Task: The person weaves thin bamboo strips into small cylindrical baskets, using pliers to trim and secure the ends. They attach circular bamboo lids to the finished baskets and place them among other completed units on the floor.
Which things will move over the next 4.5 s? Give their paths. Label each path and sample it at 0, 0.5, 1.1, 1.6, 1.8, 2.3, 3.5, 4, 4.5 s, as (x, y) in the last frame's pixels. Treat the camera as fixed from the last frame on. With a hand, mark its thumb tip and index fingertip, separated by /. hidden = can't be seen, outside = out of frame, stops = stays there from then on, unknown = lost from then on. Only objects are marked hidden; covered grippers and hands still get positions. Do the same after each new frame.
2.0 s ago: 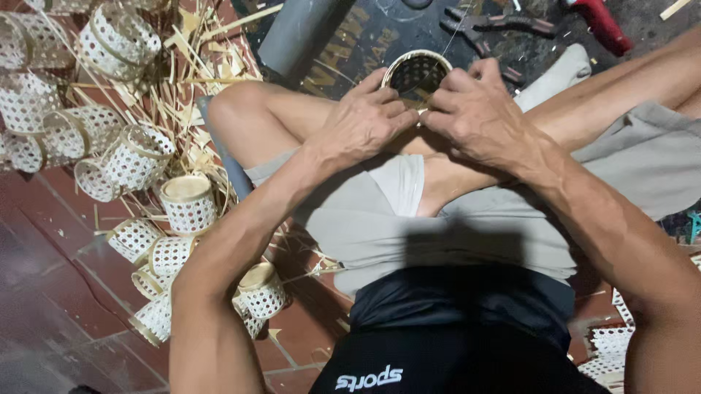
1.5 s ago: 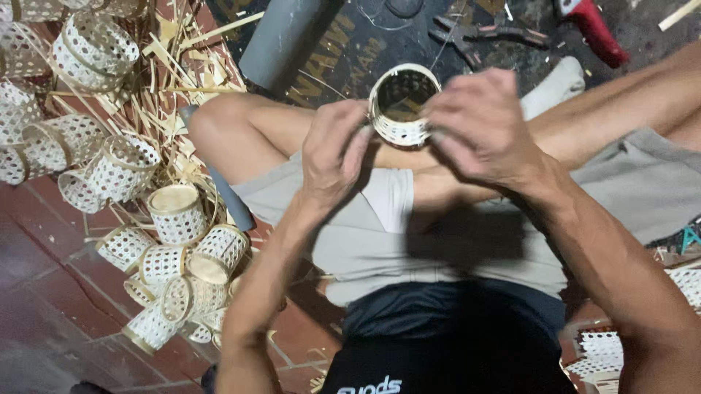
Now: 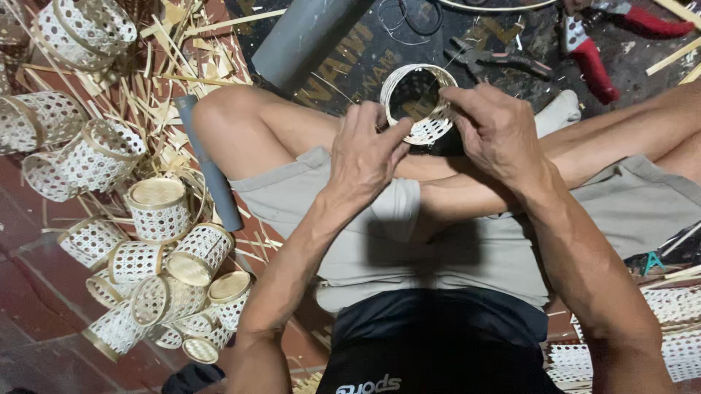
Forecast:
woven cylindrical bamboo basket: (419, 105) (422, 82) (417, 84) (421, 81) (423, 76) (421, 56) (426, 75) stops
round woven bamboo disc: hidden hidden hidden hidden outside (435, 87) (426, 73) stops
left hand: (402, 144)/(409, 119) (411, 131)/(413, 115) (411, 133)/(420, 117) (410, 129)/(420, 112) (413, 123)/(423, 107) (392, 99)/(395, 86) (403, 93)/(392, 63) (410, 90)/(393, 77) (413, 99)/(393, 79)
right hand: (448, 112)/(448, 95) (428, 131)/(435, 120) (437, 123)/(434, 111) unknown

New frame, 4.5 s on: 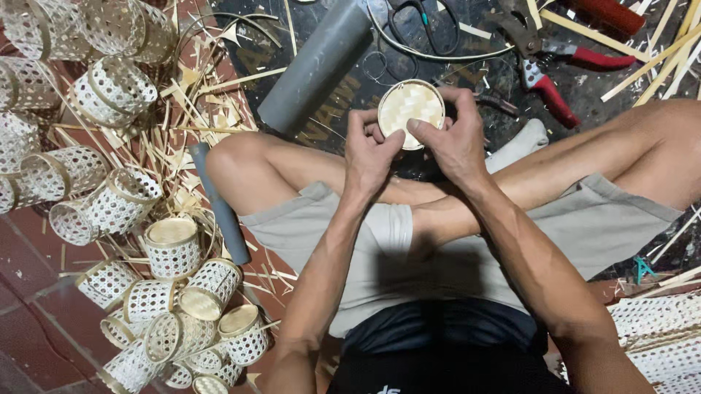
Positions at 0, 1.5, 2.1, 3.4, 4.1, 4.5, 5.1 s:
woven cylindrical bamboo basket: (412, 116) (410, 125) (424, 126) (424, 125) (420, 121) (420, 123) (402, 120)
round woven bamboo disc: (412, 115) (410, 126) (426, 127) (424, 126) (420, 121) (420, 123) (402, 121)
curved thin bamboo strip: (427, 57) (427, 57) (427, 57) (427, 57) (427, 57) (427, 57) (449, 30)
left hand: (401, 133)/(382, 117) (397, 161)/(379, 131) (395, 147)/(388, 120) (409, 105)/(408, 85) (400, 95)/(399, 90) (397, 93)/(398, 89) (376, 95)/(373, 88)
right hand: (412, 122)/(436, 95) (409, 143)/(434, 109) (435, 114)/(441, 93) (423, 100)/(419, 87) (441, 94)/(441, 82) (438, 95)/(437, 85) (475, 45)/(475, 41)

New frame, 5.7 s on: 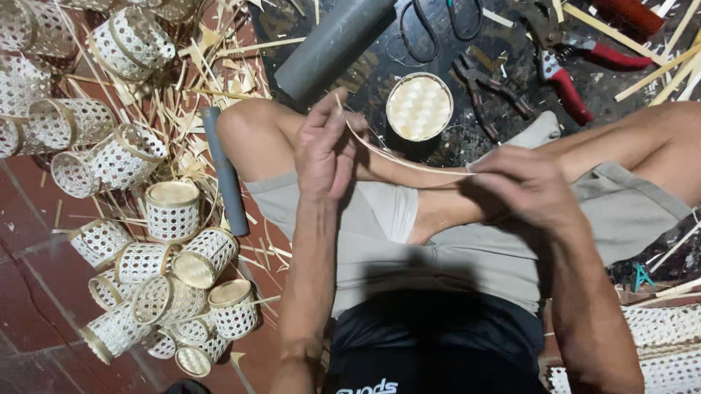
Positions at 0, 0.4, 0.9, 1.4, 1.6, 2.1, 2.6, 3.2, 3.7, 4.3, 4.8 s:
curved thin bamboo strip: (403, 162) (446, 167) (443, 126) (424, 93) (430, 86) (437, 82) (431, 76) (428, 79) (428, 84) stops
left hand: (340, 115)/(347, 97) (339, 135)/(352, 127) (401, 196)/(403, 181) (396, 166)/(403, 145) (398, 169)/(405, 149) (403, 168)/(408, 152) (419, 157)/(424, 143) (411, 160)/(418, 141) (406, 163)/(417, 147) (413, 166)/(420, 146) (413, 173)/(416, 149)
right hand: (479, 179)/(476, 170) (579, 152)/(562, 152) (462, 191)/(466, 176) (434, 179)/(430, 161) (434, 170)/(429, 149) (426, 166)/(425, 148) (436, 157)/(436, 147) (437, 165)/(428, 151) stops

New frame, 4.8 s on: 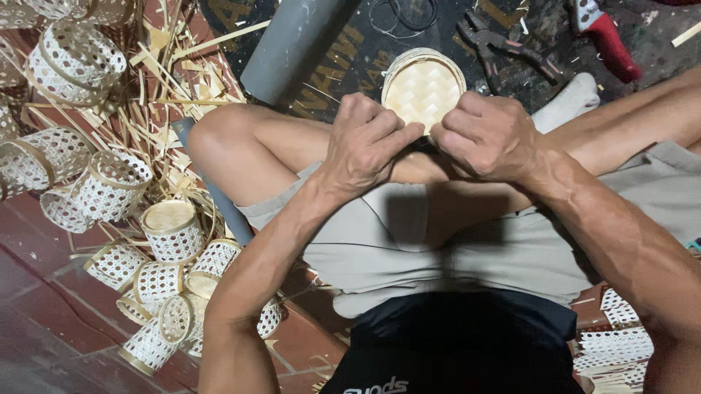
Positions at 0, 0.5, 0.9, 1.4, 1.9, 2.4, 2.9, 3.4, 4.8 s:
left hand: (420, 156)/(420, 126) (413, 146)/(423, 125) (408, 140)/(421, 123) (411, 138)/(424, 114) (420, 129)/(425, 101) (412, 136)/(422, 108) (415, 143)/(421, 117) (434, 155)/(423, 123) (413, 140)/(418, 114)
right hand: (443, 141)/(440, 130) (444, 140)/(439, 128) (441, 133)/(441, 126) (440, 129)/(446, 127) (433, 119)/(442, 120) (433, 127)/(436, 123) stops

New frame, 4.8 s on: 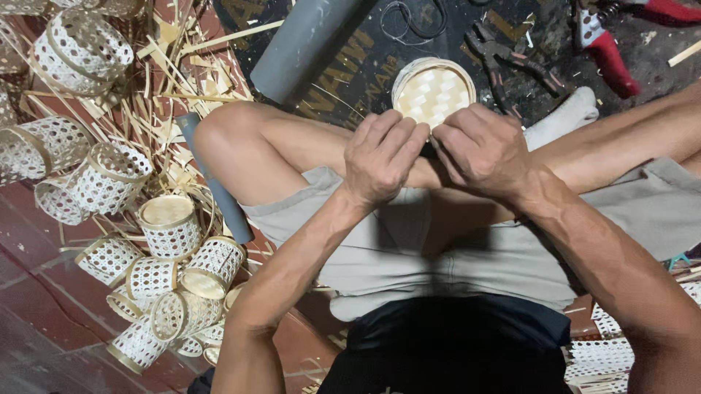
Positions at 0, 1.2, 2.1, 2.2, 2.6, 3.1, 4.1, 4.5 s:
woven cylindrical bamboo basket: (433, 95) (431, 99) (427, 99) (427, 101) (426, 102) (421, 105) stops
round woven bamboo disc: (435, 100) (432, 104) (428, 105) (428, 107) (426, 108) (420, 111) stops
curved thin bamboo strip: (436, 66) (435, 71) (430, 72) (431, 74) (429, 75) (426, 78) (423, 75) (420, 77)
right hand: (439, 138)/(440, 131) (435, 135)/(439, 133) (445, 150)/(442, 143) (447, 156)/(442, 146) (435, 144)/(441, 143) (430, 141)/(443, 142) (430, 138)/(445, 137) (440, 144)/(442, 139)

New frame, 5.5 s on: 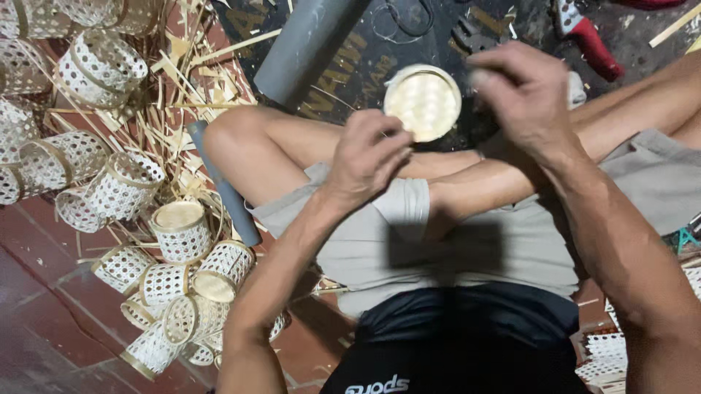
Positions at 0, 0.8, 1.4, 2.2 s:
woven cylindrical bamboo basket: (422, 103) (428, 109) (428, 113) (425, 65)
curved thin bamboo strip: (424, 71) (428, 75) (429, 85) hidden
left hand: (401, 143)/(402, 123) (409, 96)/(412, 70) (406, 106)/(401, 89) (390, 125)/(395, 105)
right hand: (460, 87)/(457, 78) (444, 79)/(445, 74) (447, 80)/(448, 74) (459, 76)/(461, 64)

